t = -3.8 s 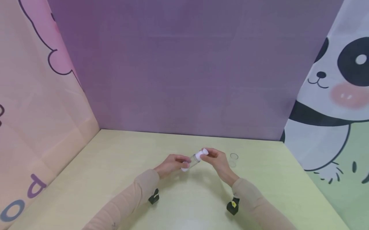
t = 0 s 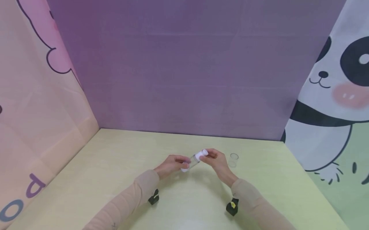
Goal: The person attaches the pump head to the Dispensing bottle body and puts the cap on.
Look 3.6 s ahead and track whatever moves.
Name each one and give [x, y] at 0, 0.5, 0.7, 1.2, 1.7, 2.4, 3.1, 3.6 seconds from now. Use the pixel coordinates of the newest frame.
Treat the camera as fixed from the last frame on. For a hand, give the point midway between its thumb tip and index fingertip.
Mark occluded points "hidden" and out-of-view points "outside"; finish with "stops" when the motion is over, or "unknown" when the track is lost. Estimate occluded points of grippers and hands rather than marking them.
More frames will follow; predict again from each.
clear dispensing bottle body: [191, 163] [191, 163] [191, 163] [191, 164] [192, 163] [192, 163] [187, 154] [187, 154]
white pump head: [202, 155] [201, 154] [202, 154] [202, 155] [203, 156] [202, 155] [197, 147] [197, 148]
left hand: [191, 162] [191, 163] [191, 163] [191, 163] [192, 163] [192, 163] [187, 154] [187, 154]
right hand: [202, 154] [201, 154] [202, 154] [202, 153] [202, 153] [202, 153] [197, 145] [197, 146]

